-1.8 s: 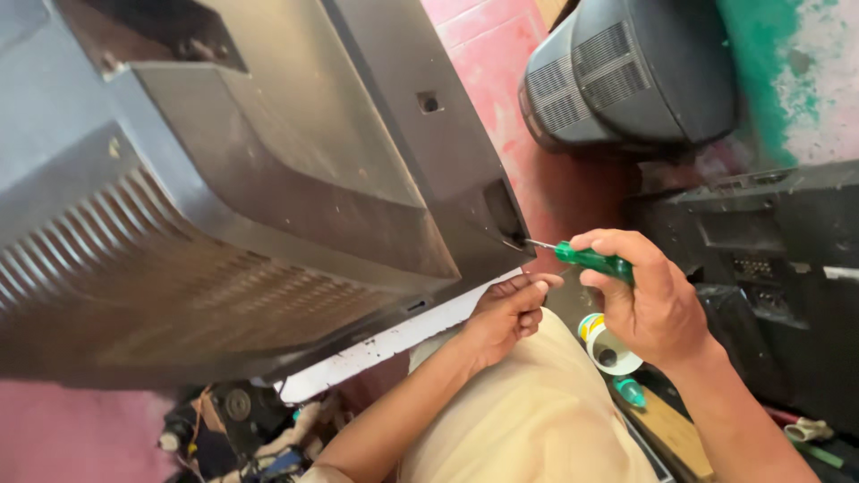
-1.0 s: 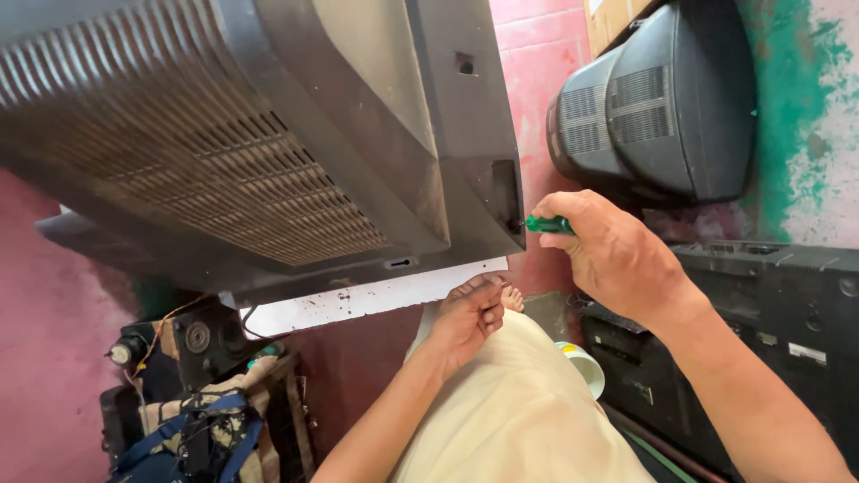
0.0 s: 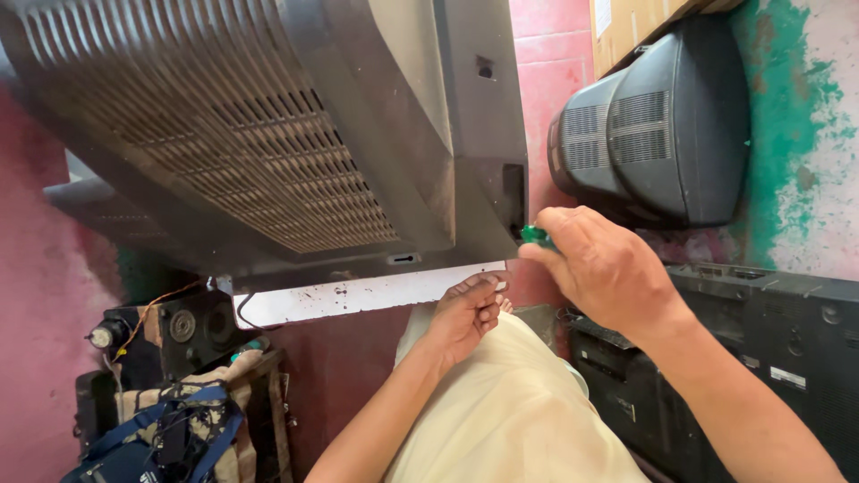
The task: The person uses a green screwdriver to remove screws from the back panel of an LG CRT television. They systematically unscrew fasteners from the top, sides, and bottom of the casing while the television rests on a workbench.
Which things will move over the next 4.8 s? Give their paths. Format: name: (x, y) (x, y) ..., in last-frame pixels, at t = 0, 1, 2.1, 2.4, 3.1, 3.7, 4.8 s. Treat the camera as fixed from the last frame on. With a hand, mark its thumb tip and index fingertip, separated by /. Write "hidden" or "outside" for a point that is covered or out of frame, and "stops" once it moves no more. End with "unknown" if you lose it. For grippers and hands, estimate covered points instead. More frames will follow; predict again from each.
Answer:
green-handled screwdriver: (533, 235) (533, 219) (535, 232) (535, 232) (535, 241) (552, 218) (572, 216)
left hand: (494, 282)/(503, 280) (494, 272)/(504, 269) (507, 275)/(517, 274) (510, 277)/(525, 271) stops
right hand: (530, 253)/(543, 226) (513, 220)/(526, 189) (549, 246)/(527, 215) (553, 242)/(531, 216) (543, 249)/(531, 216) (538, 229)/(536, 204) (555, 221)/(555, 205)

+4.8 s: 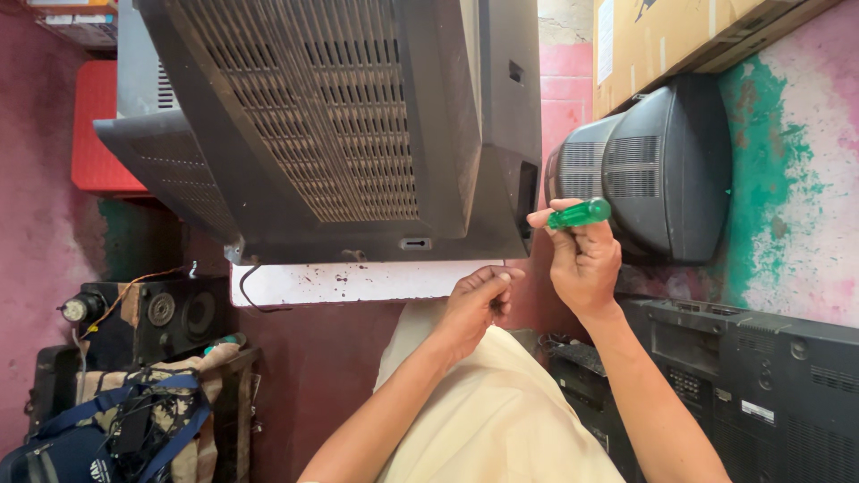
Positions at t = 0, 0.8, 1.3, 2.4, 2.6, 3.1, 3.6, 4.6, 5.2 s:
green-handled screwdriver: (572, 216) (673, 268) (745, 292) (733, 112) (697, 52) outside outside outside outside
left hand: (507, 278)/(518, 278) (537, 256)/(567, 266) (597, 281)/(611, 288) (625, 154)/(633, 159) (596, 154)/(599, 156) (584, 119)/(597, 109) (580, 16)/(593, 5) outside outside
right hand: (555, 220)/(557, 204) (630, 265)/(656, 248) (689, 293)/(689, 275) (697, 108)/(697, 113) (671, 66)/(680, 41) outside outside outside outside

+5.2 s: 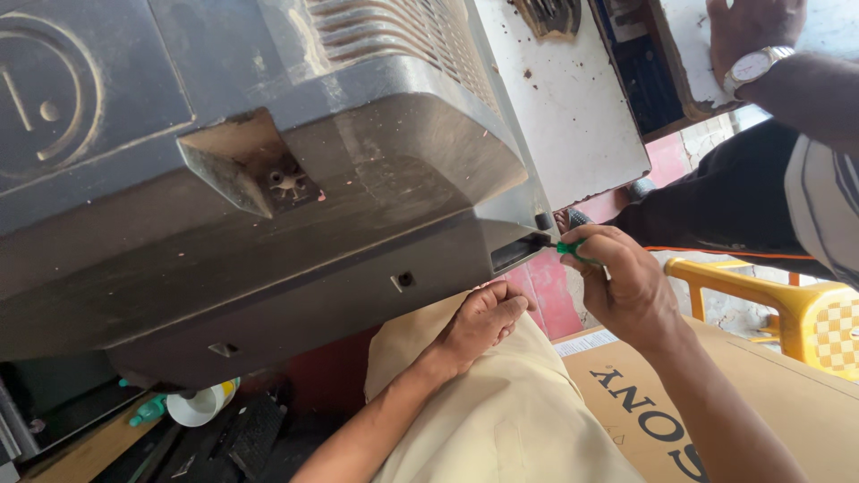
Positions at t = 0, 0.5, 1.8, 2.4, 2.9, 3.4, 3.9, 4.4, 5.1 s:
left hand: (523, 302)/(531, 311) (520, 302)/(527, 311) (524, 308)/(530, 317) (526, 308)/(533, 314) (533, 298)/(541, 287) (551, 267)/(550, 232) (555, 256)/(551, 233) (554, 256)/(548, 232) (536, 284)/(532, 272)
right hand: (576, 257)/(587, 247) (571, 258)/(592, 247) (612, 230)/(589, 231) (559, 238)/(585, 200) (577, 258)/(564, 222) (572, 265)/(559, 231) (595, 269)/(562, 238) (571, 271)/(574, 230) (547, 249)/(557, 229)

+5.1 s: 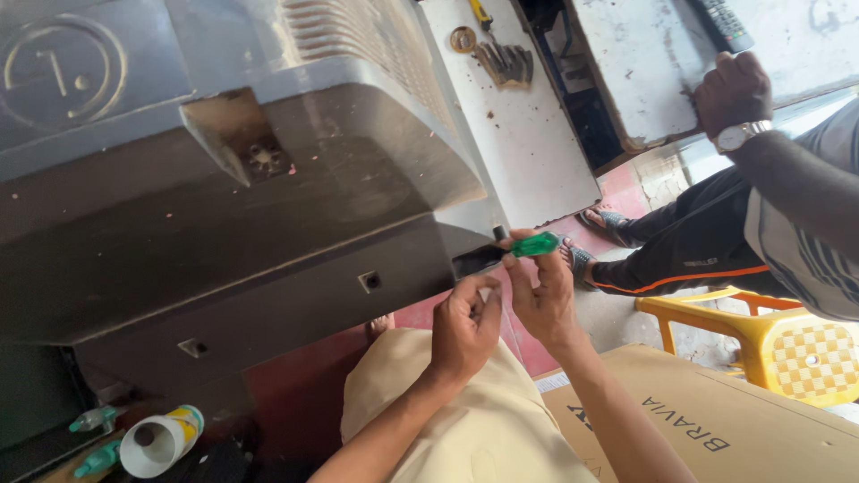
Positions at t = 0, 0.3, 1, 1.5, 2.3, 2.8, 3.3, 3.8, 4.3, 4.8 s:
green-handled screwdriver: (528, 247) (527, 255) (521, 266) (521, 261) (537, 264) (533, 281) (526, 275) (552, 269) (597, 305) (638, 339)
left hand: (498, 295)/(495, 285) (504, 316)/(503, 313) (513, 310)/(511, 313) (512, 304)/(509, 306) (513, 307)/(511, 310) (514, 309)/(510, 314) (514, 310)/(509, 315) (513, 310)/(511, 314) (510, 300)/(531, 299) (507, 315)/(524, 313)
right hand: (506, 259)/(512, 240) (512, 259)/(513, 242) (506, 261)/(515, 245) (513, 267)/(515, 246) (515, 263)/(525, 247) (509, 268)/(523, 250) (507, 268)/(521, 250) (533, 268)/(542, 251) (563, 295)/(584, 282) (600, 328)/(626, 316)

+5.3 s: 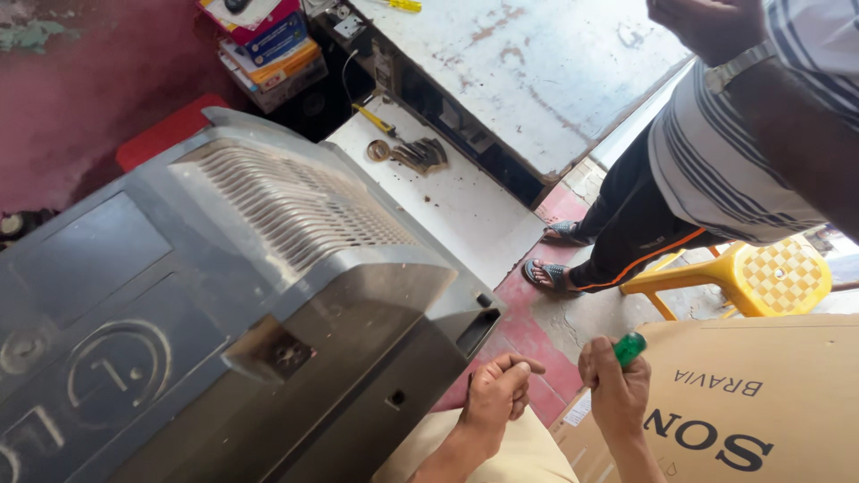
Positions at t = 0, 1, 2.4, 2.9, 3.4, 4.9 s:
green-handled screwdriver: (625, 352) (580, 250) (420, 168) (408, 180) (375, 203) (396, 180)
left hand: (526, 367)/(539, 371) (496, 264)/(498, 259) (484, 247)/(489, 241) (477, 240)/(480, 236) (475, 232)/(476, 228) (468, 219)/(467, 216)
right hand: (599, 339)/(593, 366) (570, 260)/(569, 242) (422, 170)/(417, 147) (408, 191)/(398, 169) (368, 186)/(398, 196) (405, 182)/(382, 175)

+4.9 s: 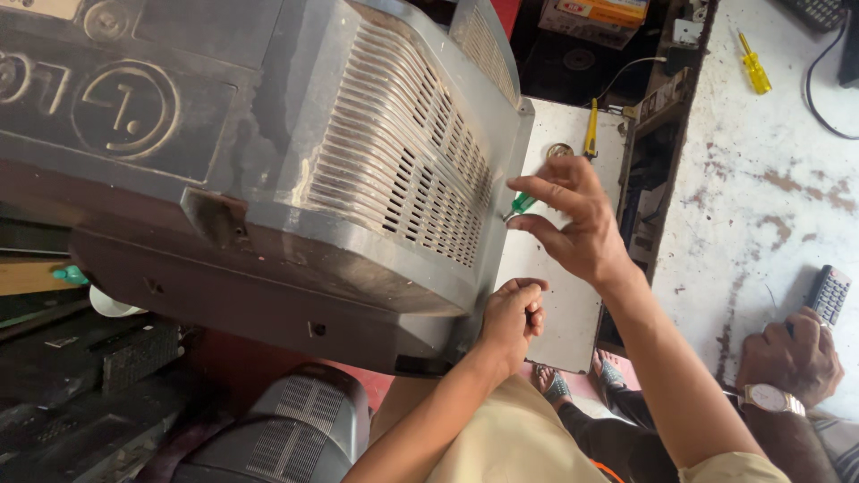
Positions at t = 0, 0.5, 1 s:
left hand: (538, 290)/(541, 288) (530, 272)/(541, 271) (523, 258)/(536, 254)

